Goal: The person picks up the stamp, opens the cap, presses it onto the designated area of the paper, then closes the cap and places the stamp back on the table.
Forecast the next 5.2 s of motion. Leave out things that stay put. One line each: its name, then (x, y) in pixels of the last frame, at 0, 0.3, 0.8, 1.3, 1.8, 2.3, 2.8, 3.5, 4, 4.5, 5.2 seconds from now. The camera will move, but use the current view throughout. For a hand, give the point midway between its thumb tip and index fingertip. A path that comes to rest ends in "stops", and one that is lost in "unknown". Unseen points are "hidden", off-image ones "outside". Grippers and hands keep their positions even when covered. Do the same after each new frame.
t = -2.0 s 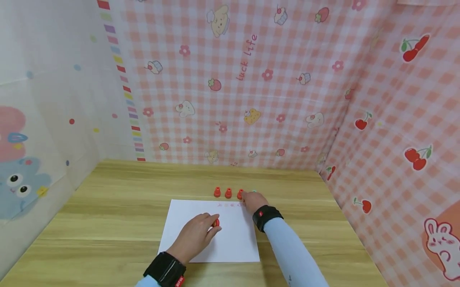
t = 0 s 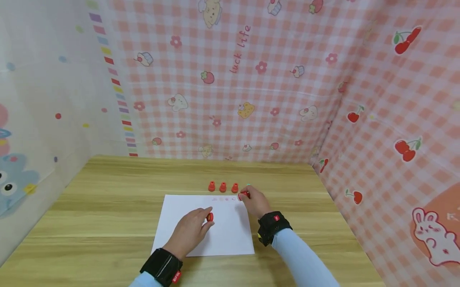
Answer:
small red stamp: (244, 195) (241, 202) (228, 211) (220, 214) (219, 215) (218, 214) (217, 212) (222, 212) (248, 200) (255, 194) hidden
red stamp cap: (210, 217) (210, 218) (212, 215) (214, 216) (215, 216) (216, 214) (213, 212) (219, 214) (244, 204) hidden hidden
left hand: (213, 213) (213, 215) (214, 213) (216, 213) (218, 213) (220, 212) (218, 212) (217, 213) (215, 217) (211, 226) (210, 228)
right hand: (239, 191) (237, 198) (227, 205) (219, 209) (218, 210) (218, 209) (215, 207) (221, 206) (243, 197) (251, 195) (250, 195)

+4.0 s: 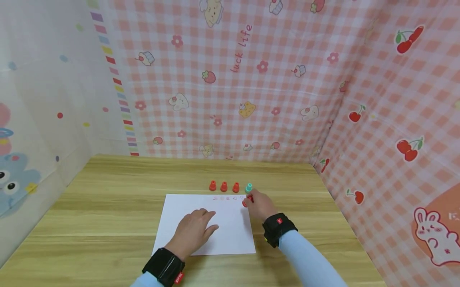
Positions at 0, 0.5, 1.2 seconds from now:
left hand: (216, 217) (212, 226) (211, 228)

